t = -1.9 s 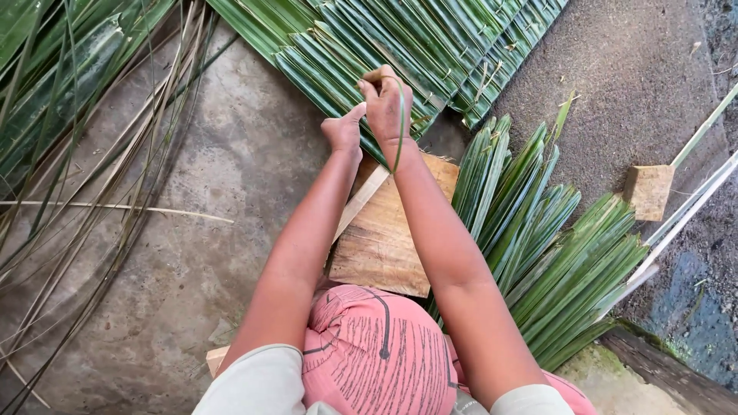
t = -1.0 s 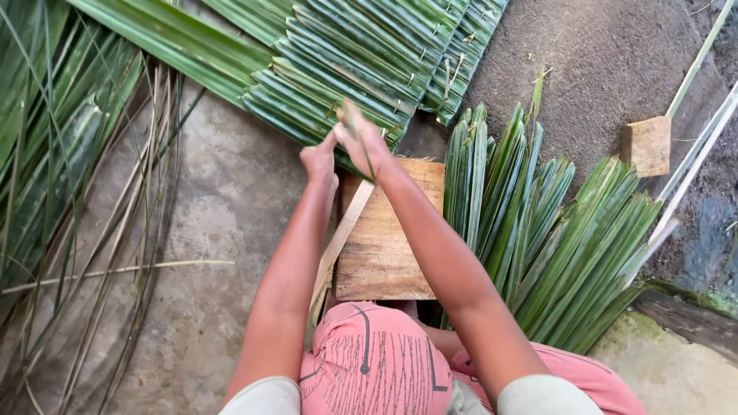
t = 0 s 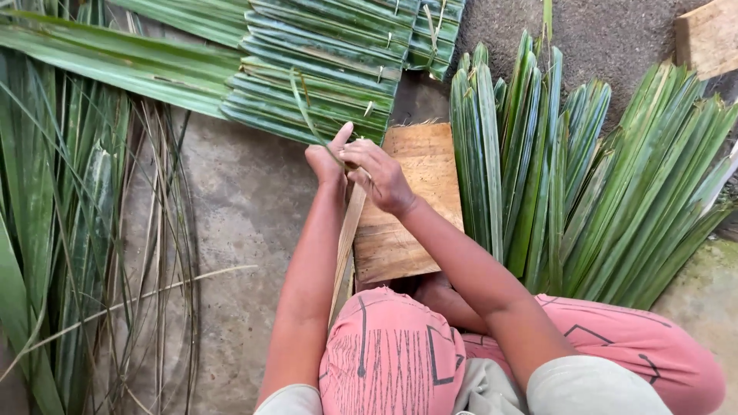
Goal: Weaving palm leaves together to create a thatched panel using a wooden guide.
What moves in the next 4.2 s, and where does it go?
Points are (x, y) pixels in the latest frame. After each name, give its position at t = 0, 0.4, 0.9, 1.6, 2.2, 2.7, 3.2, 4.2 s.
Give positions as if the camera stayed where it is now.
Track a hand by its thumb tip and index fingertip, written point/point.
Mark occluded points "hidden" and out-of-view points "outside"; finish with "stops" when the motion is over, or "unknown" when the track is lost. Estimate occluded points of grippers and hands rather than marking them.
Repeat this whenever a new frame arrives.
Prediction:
woven palm leaf panel: (311, 67) (316, 73) (314, 77) outside outside (328, 36) (329, 90) (329, 90)
long wooden guide slat: (348, 236) (348, 236) (348, 236) (349, 216) (379, 191) (374, 188) (354, 266) (354, 266)
thin stitching strip: (314, 129) (355, 177) (314, 190) (375, 107) stops
left hand: (349, 132)/(337, 139) (348, 123)/(332, 126) (343, 119)/(329, 122) (345, 248)/(331, 234) (361, 231)/(343, 216) (357, 215)/(346, 207) (331, 217)/(325, 215) (272, 229)/(267, 217)
right hand: (344, 174)/(340, 155) (348, 199)/(349, 225) (341, 221)/(362, 243) (376, 82)/(378, 66) (406, 61)/(404, 43) (436, 99)/(435, 93) (513, 167)/(511, 166) (472, 213)/(495, 209)

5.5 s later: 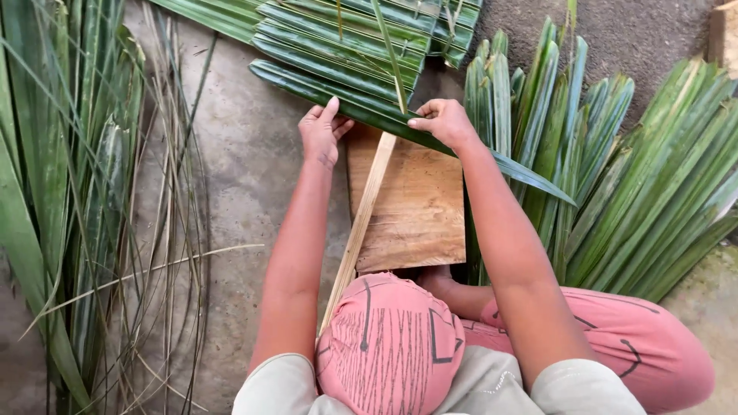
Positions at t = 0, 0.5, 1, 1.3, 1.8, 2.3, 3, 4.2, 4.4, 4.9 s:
dark green palm leaf: (398, 121) (399, 120) (398, 120) (396, 122) (397, 122) (404, 121) (401, 120) (349, 93) (350, 91) (342, 97)
left hand: (332, 99)/(333, 105) (336, 97)/(337, 102) (375, 101)/(367, 117) (381, 102)/(369, 118) (386, 104)/(375, 116) (383, 105)/(369, 119) (380, 104)/(369, 117) (265, 94)/(285, 80) (318, 82)/(327, 97) (373, 92)/(365, 100)
right hand: (409, 127)/(415, 117) (406, 125)/(411, 116) (402, 124)/(407, 114) (401, 123)/(408, 114) (402, 123)/(409, 115) (408, 130)/(411, 121) (401, 129)/(409, 120) (397, 107)/(400, 109) (398, 105)/(402, 105) (393, 123)/(392, 122)

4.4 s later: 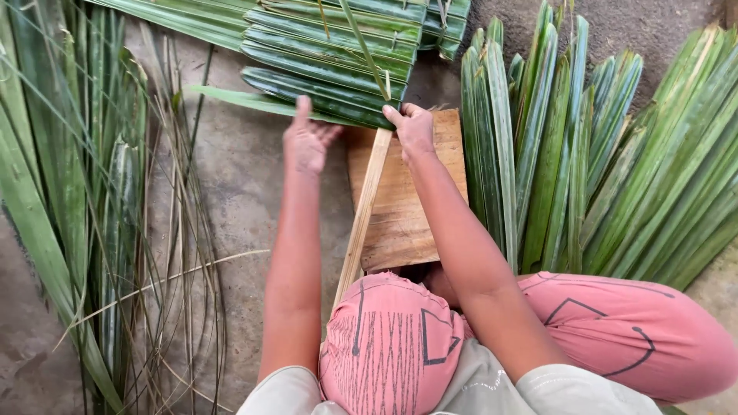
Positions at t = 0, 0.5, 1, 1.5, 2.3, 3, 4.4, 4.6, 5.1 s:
dark green palm leaf: (332, 101) (324, 108) (323, 98) (326, 91) (323, 81) (293, 81) (302, 91) stops
left hand: (299, 95)/(312, 108) (356, 99)/(350, 108) (358, 100)/(344, 103) (360, 91)/(343, 89) (361, 90)/(349, 92) (347, 79)/(328, 86) (305, 154)/(299, 147) stops
right hand: (385, 108)/(390, 108) (381, 129)/(380, 127) (387, 119)/(382, 118) (388, 116)/(381, 115) (380, 87)/(380, 90) (401, 81)/(405, 83) (501, 160)/(487, 176) (503, 162)/(492, 171) (492, 170)/(508, 167)

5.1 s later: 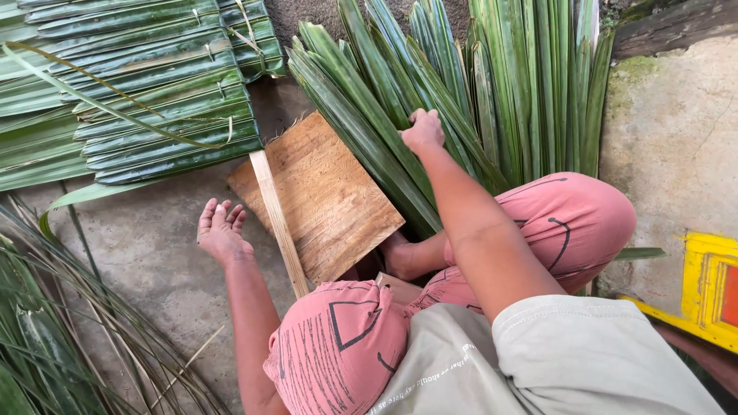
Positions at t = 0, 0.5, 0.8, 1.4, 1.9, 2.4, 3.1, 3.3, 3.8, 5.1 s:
narrow green palm leaf: (404, 98) (418, 78) (313, 44) (265, 167) (327, 171) (435, 102) hidden hidden hidden hidden
pale mottled palm leaf: hidden hidden hidden hidden hidden hidden (395, 106) (407, 85) (430, 55) (430, 55)
left hand: (217, 207)/(211, 202) (216, 207)/(210, 200) (259, 206)/(244, 187) (216, 182)/(217, 186) (192, 190)/(216, 189) (222, 206)/(224, 201) (219, 205)/(221, 198) (225, 204)/(228, 197) (224, 208)/(227, 201) (249, 195)/(246, 189)
right hand: (399, 133)/(411, 123) (419, 58)/(421, 58) (345, 37)/(337, 44) (281, 164)/(282, 155) (337, 171)/(334, 161) (469, 129)/(474, 122) (392, 103)/(389, 98) (395, 62)/(395, 47) (393, 101)/(386, 99) unknown

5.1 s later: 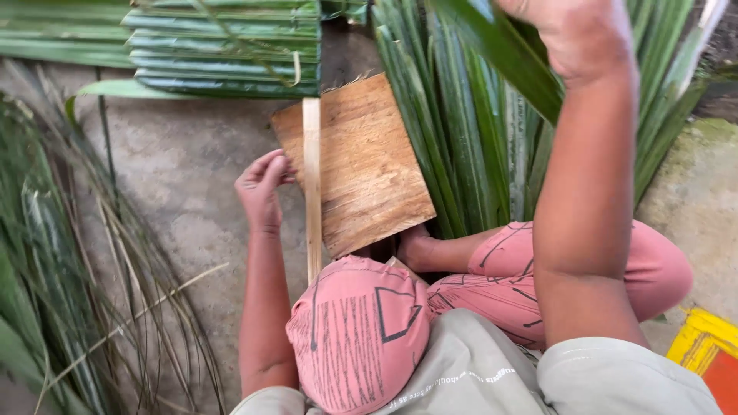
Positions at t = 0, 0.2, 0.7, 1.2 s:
broad yellow-tipped palm leaf: hidden (371, 152) (379, 143) (388, 125)
left hand: (285, 165)/(283, 158) (330, 204)/(318, 177) (241, 127)/(245, 133) (239, 115)/(242, 122)

